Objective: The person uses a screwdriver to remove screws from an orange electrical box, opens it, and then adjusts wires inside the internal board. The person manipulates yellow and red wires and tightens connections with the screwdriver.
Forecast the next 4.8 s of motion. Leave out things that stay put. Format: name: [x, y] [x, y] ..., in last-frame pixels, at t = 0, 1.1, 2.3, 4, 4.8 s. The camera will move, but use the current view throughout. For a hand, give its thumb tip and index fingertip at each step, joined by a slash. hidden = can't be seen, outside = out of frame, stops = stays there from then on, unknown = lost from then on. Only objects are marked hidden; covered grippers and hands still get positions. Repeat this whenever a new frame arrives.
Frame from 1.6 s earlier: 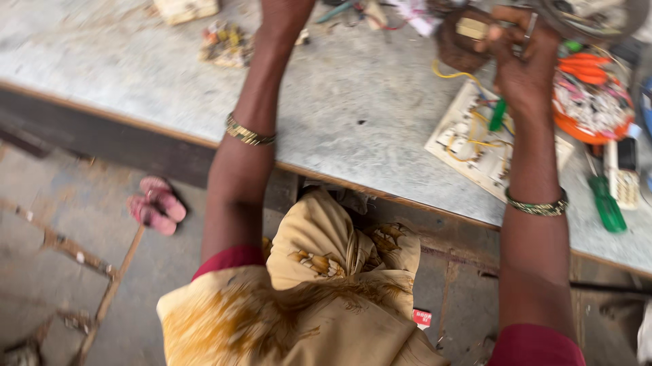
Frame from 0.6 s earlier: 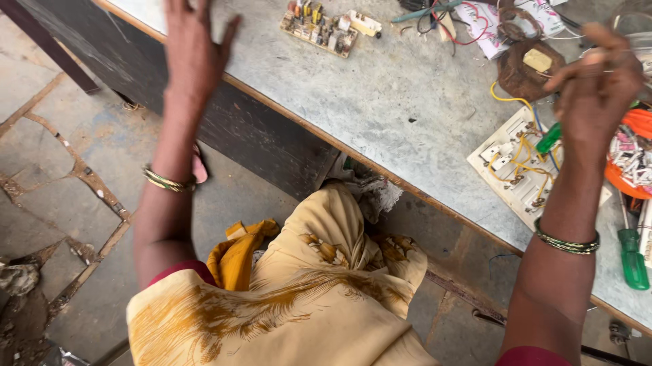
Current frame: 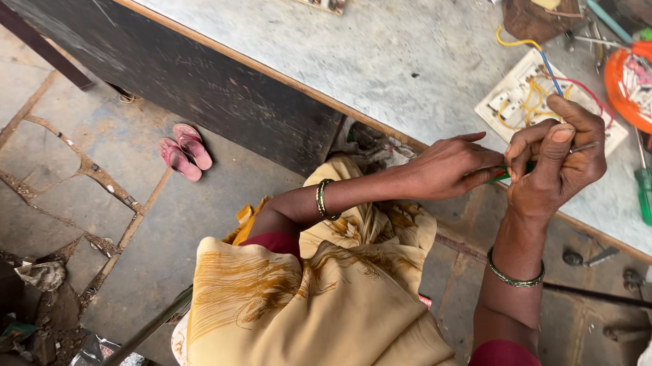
green-handled screwdriver: [535, 163] [494, 145] outside [592, 32] [599, 40]
white wired switchboard panel: [545, 107] [545, 107] [538, 68] [485, 31] [494, 45]
small white socket with wires: [506, 105] [506, 105] [470, 82] [462, 81] [442, 69]
left hand: [495, 181]/[504, 169] [487, 165]/[497, 152] [489, 41]/[496, 39] [472, 116]/[464, 118] [366, 79]/[356, 64]
right hand: [566, 129]/[550, 109] [484, 174]/[517, 136] [625, 70]/[637, 89] [571, 10]/outside unknown

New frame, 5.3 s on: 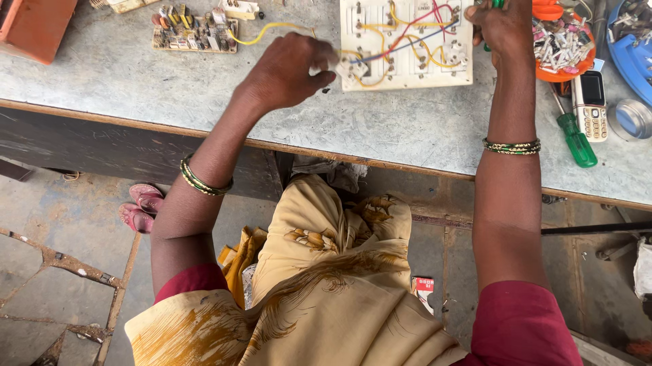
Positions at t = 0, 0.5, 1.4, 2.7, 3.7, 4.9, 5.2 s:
green-handled screwdriver: [495, 10] [466, 23] [434, 37] [553, 3] [439, 32] [396, 133] [392, 129]
white wired switchboard panel: [406, 41] [387, 55] [388, 65] stops
small white socket with wires: [346, 69] [339, 78] [370, 53] [351, 85] [376, 62] [365, 65] [364, 63]
left hand: [335, 76]/[333, 63] [341, 97]/[331, 66] [369, 76]/[386, 39] [359, 22]/[372, 45] [368, 39]/[400, 43] [375, 17]/[379, 55] [364, 9]/[386, 64]
right hand: [466, 4]/[473, 0] [440, 32]/[448, 25] [415, 37]/[416, 28] outside [397, 19]/[400, 29] [399, 145]/[396, 120] [393, 138]/[394, 113]

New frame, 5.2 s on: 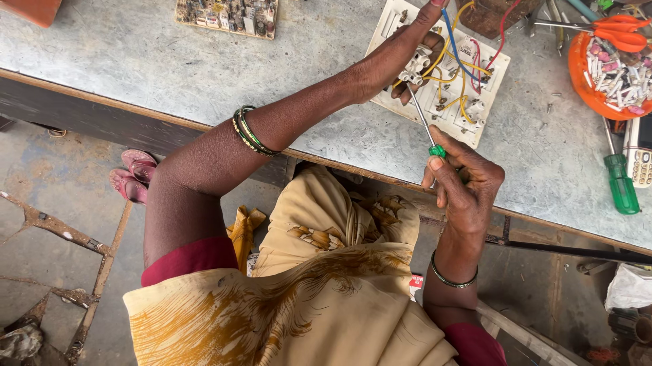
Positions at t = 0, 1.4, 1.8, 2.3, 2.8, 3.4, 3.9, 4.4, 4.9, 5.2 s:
green-handled screwdriver: [434, 148] [435, 145] [433, 146] [421, 145] [434, 148] [437, 137] [439, 138] [433, 141] [435, 128] [441, 135]
small white socket with wires: [414, 69] [415, 72] [416, 76] [422, 76] [424, 80] [422, 72] [426, 75] [421, 79] [415, 76] [422, 74]
left hand: [432, 12]/[435, 71] [430, 11]/[439, 61] [430, 21]/[434, 72] [427, 31]/[427, 74] [429, 44]/[431, 62] [427, 32]/[428, 63] [440, 35]/[444, 52] [441, 34]/[429, 76] [427, 25]/[416, 77] [435, 33]/[425, 73]
right hand: [434, 158]/[439, 131] [435, 151]/[434, 128] [440, 152]/[430, 132] [422, 160]/[424, 133] [435, 148]/[422, 139] [434, 141]/[432, 127] [437, 140]/[435, 125] [433, 138]/[420, 125] [429, 133]/[423, 110] [438, 129]/[428, 116]

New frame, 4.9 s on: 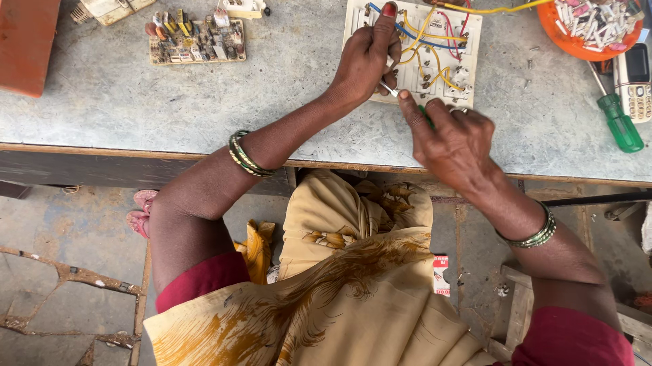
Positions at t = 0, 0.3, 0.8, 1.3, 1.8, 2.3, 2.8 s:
green-handled screwdriver: [420, 109] [427, 114] [423, 112] [421, 115] [417, 91] [424, 101] [415, 106]
left hand: [389, 12]/[392, 63] [396, 19]/[398, 59] [389, 12]/[398, 57] [403, 26]/[401, 66] outside/[394, 50] [386, 6]/[395, 48] [387, 9]/[398, 51]
right hand: [416, 115]/[404, 94] [422, 109]/[410, 99] [413, 114]/[417, 100] [412, 127]/[400, 104] [424, 99]/[412, 76] [415, 102]/[416, 90] [411, 109]/[400, 116]

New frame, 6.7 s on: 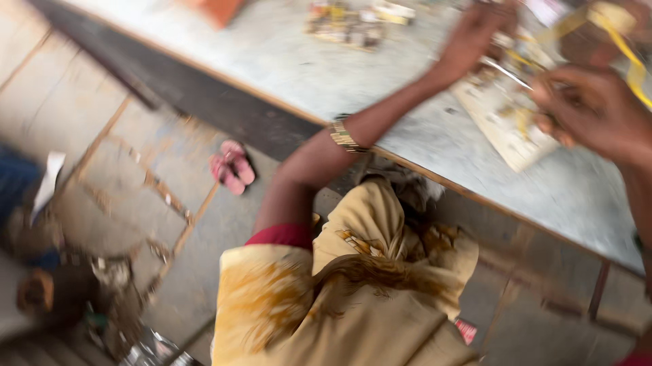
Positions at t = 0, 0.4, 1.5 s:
green-handled screwdriver: [535, 91] [516, 94] hidden
left hand: outside/[526, 13] outside/[509, 35] unknown
right hand: [541, 99]/[535, 100] [508, 99]/[524, 90] [497, 98]/[499, 94]

